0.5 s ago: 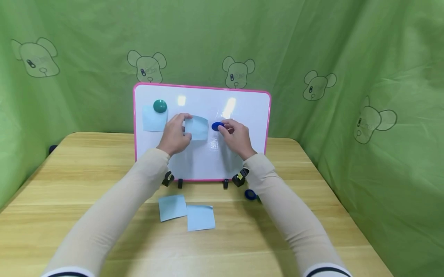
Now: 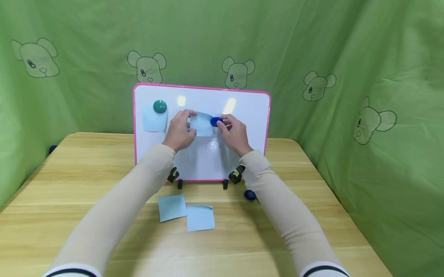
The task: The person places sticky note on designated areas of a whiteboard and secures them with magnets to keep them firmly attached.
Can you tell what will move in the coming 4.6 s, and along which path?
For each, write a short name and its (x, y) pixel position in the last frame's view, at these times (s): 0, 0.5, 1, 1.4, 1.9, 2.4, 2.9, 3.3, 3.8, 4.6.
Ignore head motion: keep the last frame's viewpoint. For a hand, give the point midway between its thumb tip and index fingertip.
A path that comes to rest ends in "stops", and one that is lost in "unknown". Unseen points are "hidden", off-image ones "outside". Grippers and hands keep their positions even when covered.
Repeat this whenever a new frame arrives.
round blue magnet: (216, 122) (214, 117) (211, 115) (209, 113) stops
right hand: (229, 121) (226, 116) (224, 114) (222, 112) (220, 110) (221, 111) (221, 111) (224, 112) (224, 112) (227, 117)

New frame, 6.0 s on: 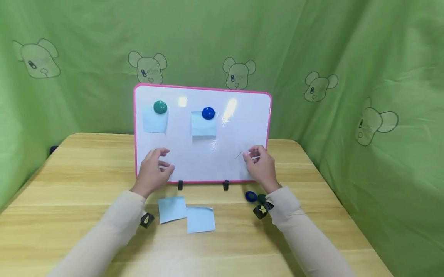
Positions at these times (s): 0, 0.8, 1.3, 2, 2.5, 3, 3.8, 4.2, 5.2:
left hand: (184, 158) (173, 184) (170, 190) (179, 200) (178, 200) (180, 205) (177, 203) (175, 203) (173, 201)
right hand: (257, 153) (274, 179) (277, 188) (279, 192) (276, 196) (274, 198) (274, 202) (276, 201) (277, 195)

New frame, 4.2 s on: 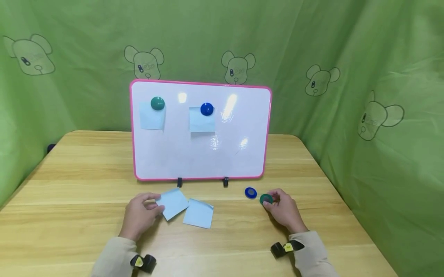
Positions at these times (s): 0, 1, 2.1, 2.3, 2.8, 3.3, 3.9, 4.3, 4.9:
light blue sticky note: (172, 204) (168, 202) (183, 178) (185, 175) (192, 166) (199, 159) (207, 154) (212, 151) (220, 142)
round green magnet: (266, 199) (266, 194) (265, 182) (264, 178) (261, 169) (259, 161) (257, 152) (256, 148) (253, 141)
left hand: (174, 201) (172, 198) (188, 175) (191, 170) (199, 162) (205, 155) (211, 150) (216, 147) (225, 139)
right hand: (276, 197) (277, 192) (278, 180) (277, 177) (274, 168) (273, 161) (271, 152) (270, 148) (267, 139)

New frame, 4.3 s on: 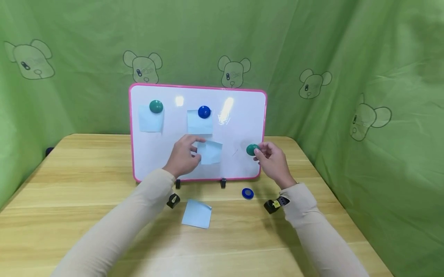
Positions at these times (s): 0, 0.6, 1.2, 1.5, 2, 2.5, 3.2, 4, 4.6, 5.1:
light blue sticky note: (210, 152) (217, 144) (221, 138) (224, 135) (230, 130) (234, 128) stops
round green magnet: (253, 149) (249, 142) (248, 136) (248, 132) (246, 127) (246, 122) (243, 118) (239, 114) stops
left hand: (214, 148) (222, 140) (226, 135) (230, 131) (235, 128) (240, 126) stops
right hand: (266, 149) (263, 141) (262, 135) (261, 132) (261, 127) (261, 123) (258, 119) (254, 114) stops

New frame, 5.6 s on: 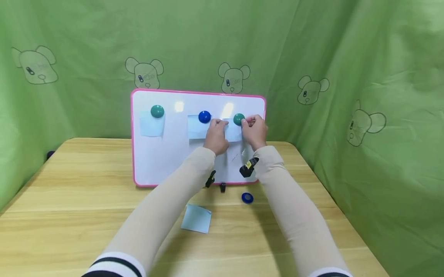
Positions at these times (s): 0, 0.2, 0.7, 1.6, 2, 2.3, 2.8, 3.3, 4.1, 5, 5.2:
light blue sticky note: (196, 219) (196, 219) (196, 219) (196, 219) (196, 219) (196, 219) (196, 219) (196, 219) (196, 215) (197, 209) (196, 206)
round blue magnet: (247, 198) (247, 198) (247, 198) (247, 198) (247, 198) (247, 198) (247, 198) (247, 197) (248, 195) (252, 189) (251, 188)
left hand: (238, 132) (239, 132) (238, 134) (219, 157) (213, 171) (210, 182) (209, 197) (208, 211) (206, 211) (203, 203) (203, 201)
right hand: (255, 121) (255, 122) (258, 125) (259, 143) (259, 154) (257, 165) (253, 181) (253, 195) (256, 196) (257, 190) (256, 186)

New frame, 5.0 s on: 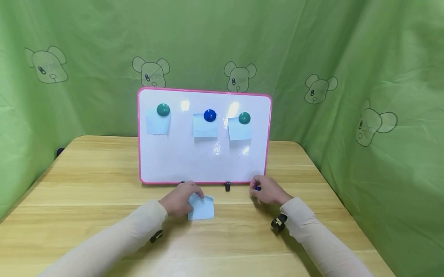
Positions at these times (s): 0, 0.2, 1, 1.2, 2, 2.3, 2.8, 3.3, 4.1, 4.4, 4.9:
light blue sticky note: (201, 208) (201, 204) (197, 190) (197, 186) (188, 182) (183, 179) (178, 174) (170, 171) (165, 168) (164, 167) (163, 166)
round blue magnet: (257, 189) (256, 187) (249, 176) (246, 172) (237, 162) (232, 160) (224, 156) (213, 155) (196, 158) (189, 158) (175, 159)
left hand: (207, 202) (208, 200) (206, 186) (203, 183) (191, 180) (188, 175) (182, 169) (174, 166) (168, 164) stops
right hand: (262, 190) (262, 186) (256, 174) (254, 170) (246, 161) (242, 158) (234, 155) (224, 153) (209, 158) (202, 158) (189, 160)

